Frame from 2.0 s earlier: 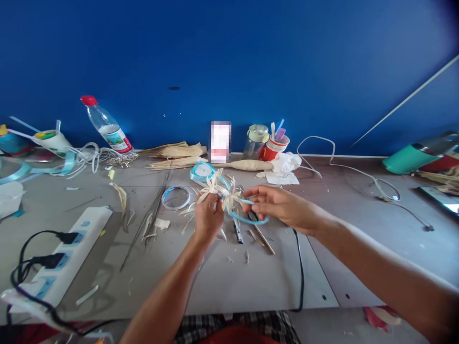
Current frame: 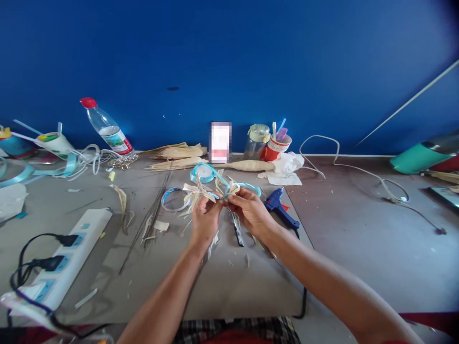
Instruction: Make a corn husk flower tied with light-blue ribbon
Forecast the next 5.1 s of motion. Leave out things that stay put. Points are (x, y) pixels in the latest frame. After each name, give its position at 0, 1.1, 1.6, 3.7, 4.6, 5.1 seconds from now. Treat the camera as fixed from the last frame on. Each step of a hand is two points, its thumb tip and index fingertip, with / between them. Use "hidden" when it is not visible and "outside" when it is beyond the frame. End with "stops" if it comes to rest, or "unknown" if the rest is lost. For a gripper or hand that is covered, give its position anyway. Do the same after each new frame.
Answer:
light-blue ribbon: (242, 186) (243, 187) (224, 182) (228, 188) (223, 184) (224, 184)
left hand: (223, 200)/(221, 198) (225, 200)/(222, 198) (229, 202)/(225, 198) (222, 198)/(217, 196) (225, 200)/(224, 196) (227, 201)/(230, 193)
right hand: (228, 197)/(232, 198) (230, 202)/(232, 197) (240, 193)/(241, 191) unknown

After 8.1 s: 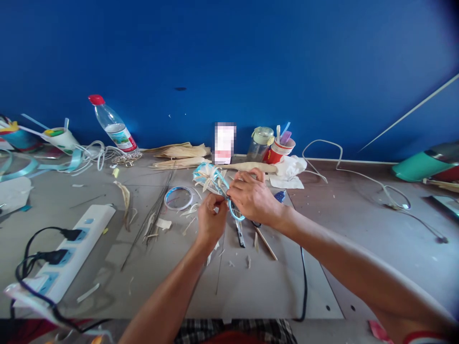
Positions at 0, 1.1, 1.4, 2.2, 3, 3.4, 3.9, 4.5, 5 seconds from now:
corn husk flower sprig on wire stem: (214, 183) (215, 186) (223, 185) (236, 197) (230, 191) (232, 191) (238, 198) (231, 188) (229, 185)
light-blue ribbon: (235, 210) (234, 209) (243, 209) (245, 204) (241, 201) (244, 205) (238, 200) (241, 210) (245, 208)
left hand: (223, 204)/(226, 205) (224, 202)/(224, 205) (230, 202)/(230, 204) (241, 206)/(241, 207) (240, 204)/(239, 207) (238, 203)/(238, 206) (237, 205)/(236, 209) (230, 199)/(229, 200) (234, 200)/(233, 198)
right hand: (234, 194)/(232, 198) (236, 180)/(228, 180) (241, 171)/(234, 169) (235, 186)/(227, 185) (235, 184)/(233, 190) (239, 180)/(227, 173) (228, 180)/(232, 187) (259, 166)/(254, 163) (248, 181)/(242, 172)

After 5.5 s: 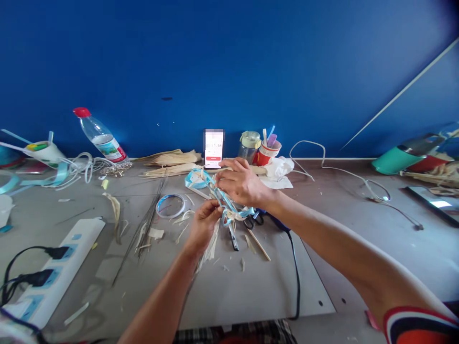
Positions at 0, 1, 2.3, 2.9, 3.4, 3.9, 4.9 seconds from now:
corn husk flower sprig on wire stem: (218, 198) (222, 194) (216, 192) (216, 198) (212, 195) stops
light-blue ribbon: (232, 207) (232, 215) (219, 195) (219, 187) (219, 192) stops
left hand: (224, 208)/(225, 207) (222, 206)/(222, 204) (221, 206)/(221, 204) (220, 203)/(220, 205) (214, 201)/(216, 205) (211, 200)/(212, 201) (216, 203)/(216, 203)
right hand: (223, 185)/(217, 188) (237, 187)/(228, 168) (226, 211)/(224, 210) (225, 208)/(225, 206) (239, 194)/(234, 195) (228, 206)/(225, 204) (225, 205)/(224, 211)

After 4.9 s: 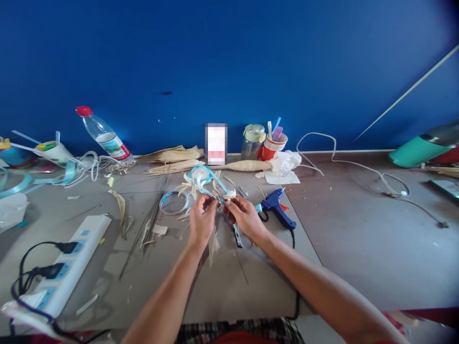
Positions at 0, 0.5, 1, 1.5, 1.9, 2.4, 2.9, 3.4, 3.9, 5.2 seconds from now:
corn husk flower sprig on wire stem: (210, 191) (204, 191) (204, 192) (203, 185) (209, 182) (224, 177) (238, 174) (243, 171) (241, 172) (219, 182)
light-blue ribbon: (219, 188) (219, 197) (219, 198) (223, 195) (234, 203) (226, 188) (226, 189) (227, 188) (229, 189) (220, 192)
left hand: (218, 200)/(217, 200) (212, 200)/(212, 200) (211, 201)/(211, 201) (213, 200)/(213, 199) (213, 197)/(212, 195) (208, 197)/(210, 195) (210, 198)/(213, 198) (214, 200)/(214, 197) stops
right hand: (226, 202)/(226, 208) (222, 218)/(223, 220) (229, 208)/(225, 209) (221, 214)/(213, 214) (216, 225)/(212, 226) (226, 206)/(224, 206) (227, 204)/(225, 203) (229, 207)/(226, 208) (231, 208)/(225, 209) (229, 202)/(225, 198)

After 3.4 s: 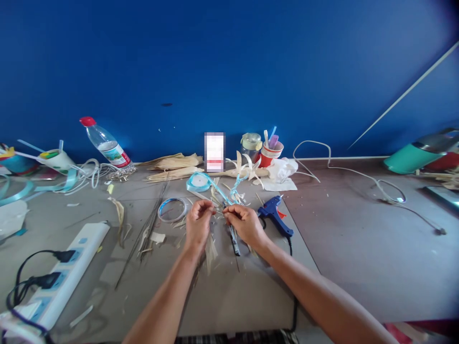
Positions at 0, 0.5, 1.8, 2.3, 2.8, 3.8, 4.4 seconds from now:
corn husk flower sprig on wire stem: (240, 179) (238, 180) (216, 190) (219, 190) (221, 190) (212, 190) (213, 191)
right hand: (226, 214)/(223, 216) (228, 215)/(223, 217) (226, 210)/(222, 206) (225, 212)/(222, 210) (227, 209)/(224, 215) (224, 210)/(224, 197) (222, 214)/(226, 212)

